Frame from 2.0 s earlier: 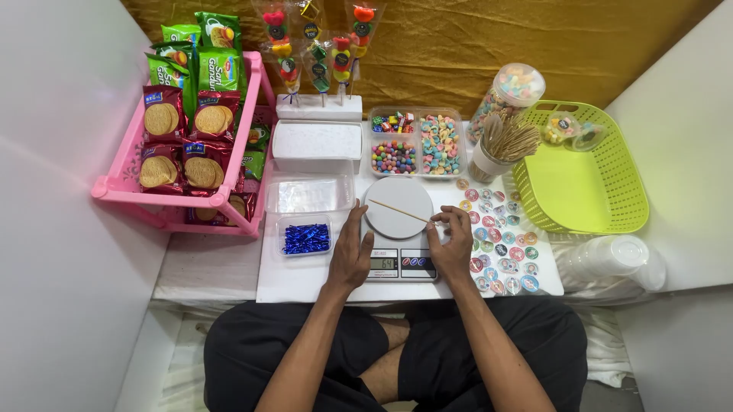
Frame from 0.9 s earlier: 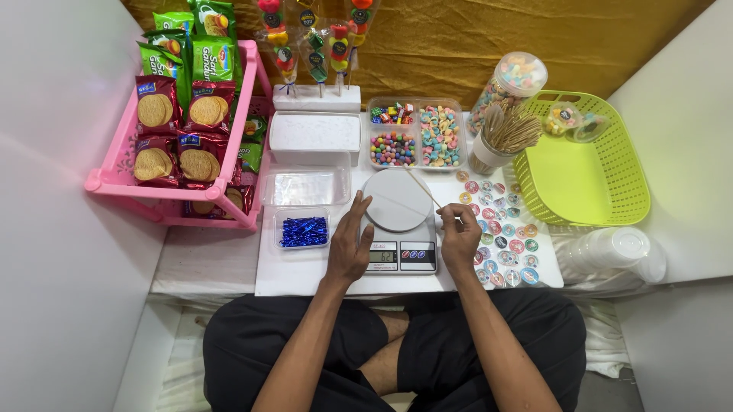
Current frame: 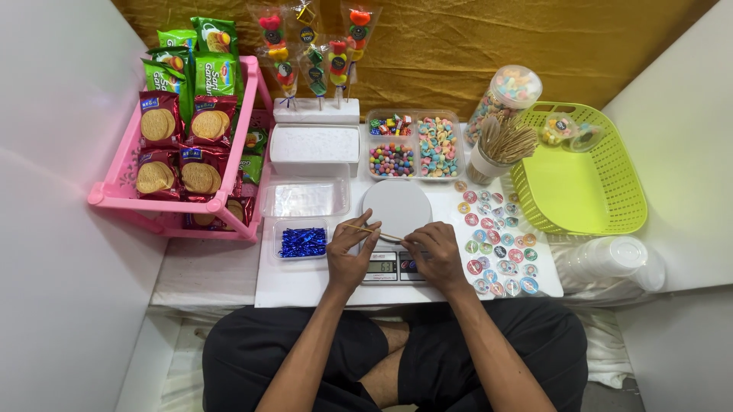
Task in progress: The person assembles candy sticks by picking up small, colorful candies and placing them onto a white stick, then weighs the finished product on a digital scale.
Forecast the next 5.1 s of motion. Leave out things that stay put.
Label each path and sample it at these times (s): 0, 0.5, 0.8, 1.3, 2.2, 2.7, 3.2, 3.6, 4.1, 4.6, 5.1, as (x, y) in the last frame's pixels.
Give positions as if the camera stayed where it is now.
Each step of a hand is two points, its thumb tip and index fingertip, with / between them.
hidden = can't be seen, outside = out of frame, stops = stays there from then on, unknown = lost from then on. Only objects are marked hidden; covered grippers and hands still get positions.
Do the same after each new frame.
wooden skewer: (376, 232) (363, 219) (370, 208) (378, 207) (376, 206) (377, 209) (382, 219) (387, 220) (394, 213) (384, 200) (381, 197)
red wrapped square candy: hidden hidden hidden hidden (399, 178) (392, 204) stops
left hand: (381, 232)/(382, 223) (369, 224)/(372, 236) (374, 219)/(374, 227) (378, 221)/(374, 225) (375, 216)/(375, 226) (374, 219)/(376, 226) (380, 224)/(379, 229) (379, 224)/(379, 224) (375, 224)/(376, 225) (369, 219)/(372, 222) (371, 220)/(372, 217)
right hand: (402, 239)/(405, 241) (426, 196)/(425, 196) (422, 145)/(419, 141) (405, 124)/(402, 111) (398, 181)/(398, 175) (393, 209)/(392, 204) (403, 210)/(403, 194) (404, 210)/(403, 203) (419, 197)/(416, 196) (417, 140)/(416, 130) (398, 121)/(405, 114)

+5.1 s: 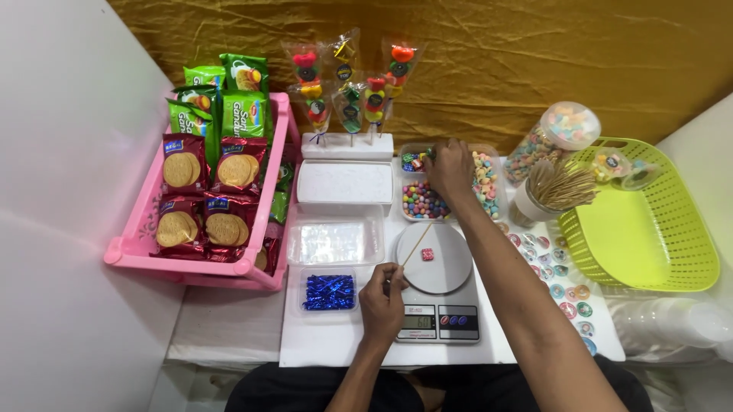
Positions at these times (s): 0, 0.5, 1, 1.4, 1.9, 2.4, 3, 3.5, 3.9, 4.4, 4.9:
green wrapped square candy: hidden (439, 164) (443, 250) (443, 256) stops
right hand: (428, 160)/(436, 154) (429, 165)/(436, 161) (453, 260)/(450, 251) (451, 266)/(452, 257) (446, 269)/(448, 255) (457, 226)/(453, 218) (436, 167)/(439, 169) (440, 164)/(441, 166) (456, 217)/(458, 209) (472, 250)/(469, 233) (475, 260)/(472, 251)

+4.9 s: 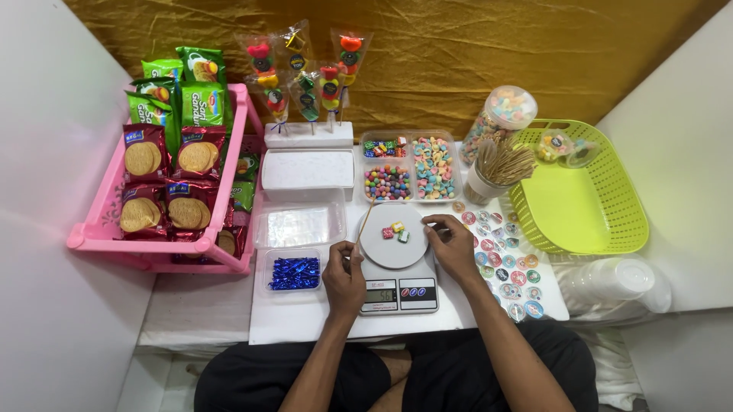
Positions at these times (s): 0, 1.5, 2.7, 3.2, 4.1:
right hand: (427, 230)/(423, 222) (426, 223)/(425, 219) (404, 227)/(397, 223) (415, 233)/(421, 216) (420, 230)/(417, 218)

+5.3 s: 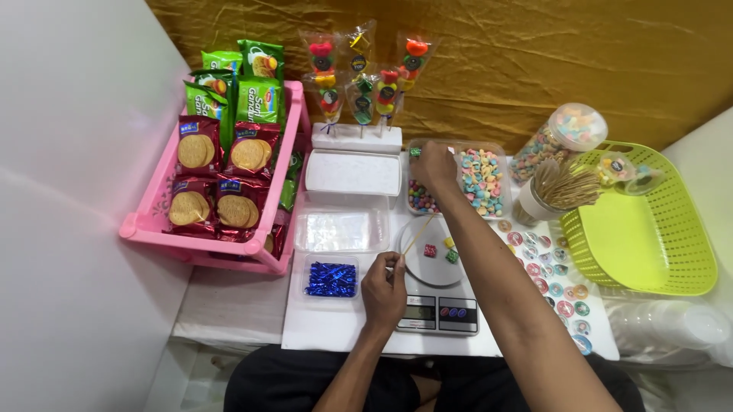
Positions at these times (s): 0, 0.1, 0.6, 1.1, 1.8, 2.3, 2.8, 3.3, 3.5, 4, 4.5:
wooden skewer: (416, 236) (417, 235) (411, 239) (415, 239) (416, 246) (416, 249) (412, 249) (413, 250) (413, 249) (421, 253) (428, 262)
green wrapped square candy: (452, 256) (452, 256) (452, 256) (452, 256) (452, 256) (452, 256) (452, 256) (452, 256) (452, 256) (461, 261) (467, 261)
blue wrapped square candy: hidden hidden (417, 158) (440, 230) (439, 240) stops
left hand: (401, 257)/(403, 260) (401, 257)/(403, 259) (399, 257)/(401, 261) (400, 258)/(401, 262) (400, 268)/(399, 272) (396, 274)/(401, 269) (399, 274)/(401, 271) (401, 276)/(404, 273) (398, 276)/(406, 272) (408, 281)/(410, 276) (414, 282)/(414, 278)
right hand: (409, 159)/(420, 159) (409, 157)/(421, 156) (421, 153)/(422, 152) (442, 228)/(441, 222) (481, 275)/(478, 266) (479, 274)/(478, 268) (480, 273)/(479, 268) (489, 265)/(485, 262) (463, 269)/(468, 256) (461, 272)/(470, 260) (467, 271)/(469, 259)

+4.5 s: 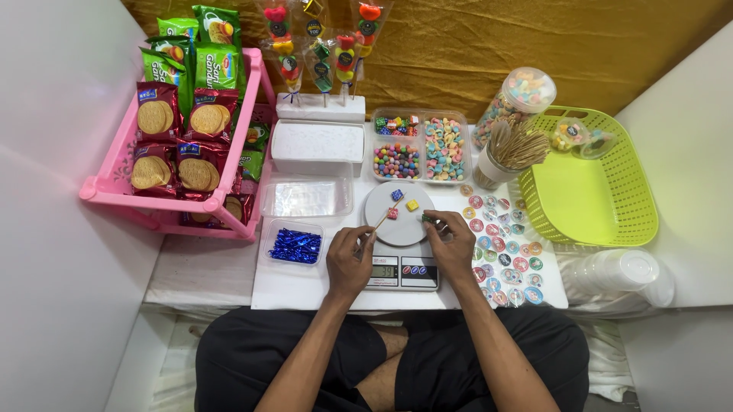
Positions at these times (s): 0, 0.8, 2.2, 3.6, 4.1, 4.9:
wooden skewer: (386, 215) (396, 222) (408, 229) stops
left hand: (373, 234)/(373, 230) (376, 238)/(375, 236) (386, 241)/(387, 239) stops
right hand: (424, 224)/(425, 213) (425, 226)/(429, 217) (442, 219)/(440, 207) (433, 223)/(432, 212) stops

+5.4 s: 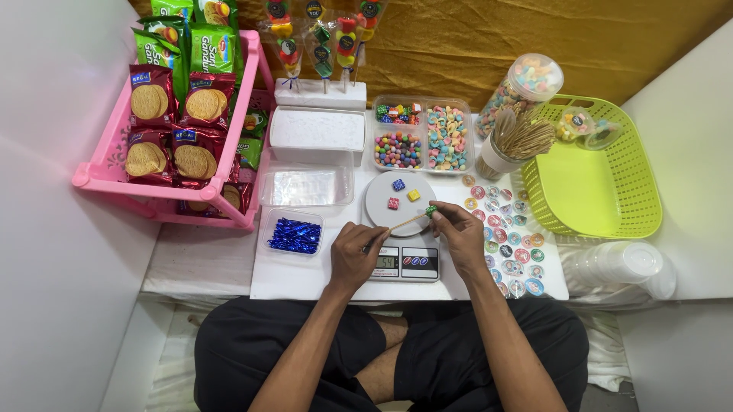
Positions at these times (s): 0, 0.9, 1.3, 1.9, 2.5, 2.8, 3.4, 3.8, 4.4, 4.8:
green wrapped square candy: (429, 209) (426, 211) (421, 213) (415, 217) (413, 219) (408, 222) (407, 222) (406, 223) (399, 227) (391, 231)
right hand: (434, 215)/(432, 204) (428, 218)/(427, 203) (422, 220)/(422, 204) (412, 225)/(414, 206) (409, 227)/(412, 208) (405, 229)/(408, 210) (404, 229)/(408, 212) (402, 230)/(406, 212) (402, 231)/(398, 216) (398, 234)/(403, 228)

